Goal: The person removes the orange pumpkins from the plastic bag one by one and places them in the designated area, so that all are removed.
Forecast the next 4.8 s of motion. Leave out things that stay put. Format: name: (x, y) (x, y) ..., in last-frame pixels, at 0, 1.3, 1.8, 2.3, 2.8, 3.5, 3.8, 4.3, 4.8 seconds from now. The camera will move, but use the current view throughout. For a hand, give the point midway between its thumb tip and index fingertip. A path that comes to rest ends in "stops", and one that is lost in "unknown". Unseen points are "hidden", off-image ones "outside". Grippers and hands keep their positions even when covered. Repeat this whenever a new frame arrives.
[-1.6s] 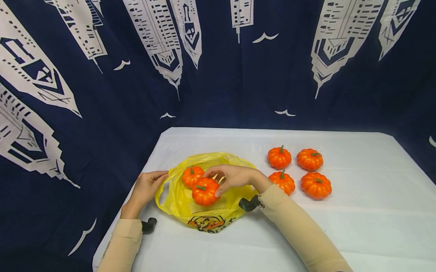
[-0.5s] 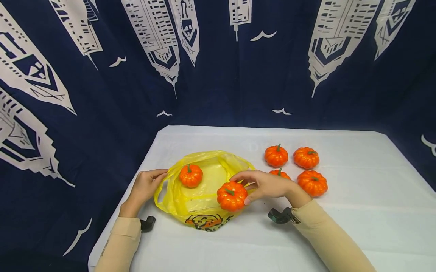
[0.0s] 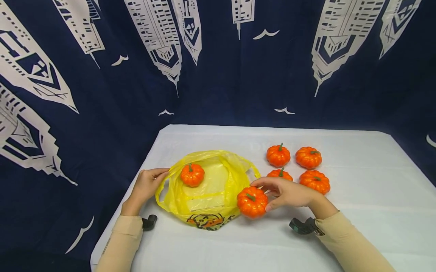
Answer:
small orange pumpkin: (253, 202) (284, 216) (286, 216) (285, 217) (284, 219) (277, 224) stops
right hand: (262, 198) (292, 214) (293, 214) (292, 216) (293, 215) (292, 202) (284, 197) (264, 188) (234, 175)

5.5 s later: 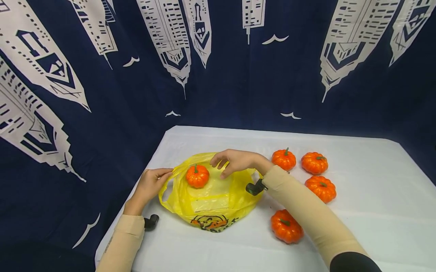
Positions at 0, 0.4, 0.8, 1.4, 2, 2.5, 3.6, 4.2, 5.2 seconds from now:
small orange pumpkin: (198, 176) (198, 176) (198, 176) (198, 176) (197, 176) (197, 177) (197, 184) (198, 187) (202, 189)
right hand: (220, 172) (213, 168) (207, 168) (204, 168) (204, 170) (202, 173) (202, 182) (204, 184) (208, 186)

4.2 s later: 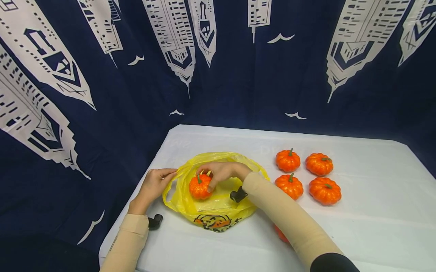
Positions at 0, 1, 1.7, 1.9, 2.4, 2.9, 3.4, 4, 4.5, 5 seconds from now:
small orange pumpkin: (201, 187) (206, 188) (213, 191) (218, 193) (232, 194) (255, 195) (277, 199) (302, 210) (323, 223) (329, 226)
right hand: (207, 183) (212, 186) (219, 187) (223, 188) (238, 190) (262, 190) (285, 196) (312, 206) (334, 218) (339, 222)

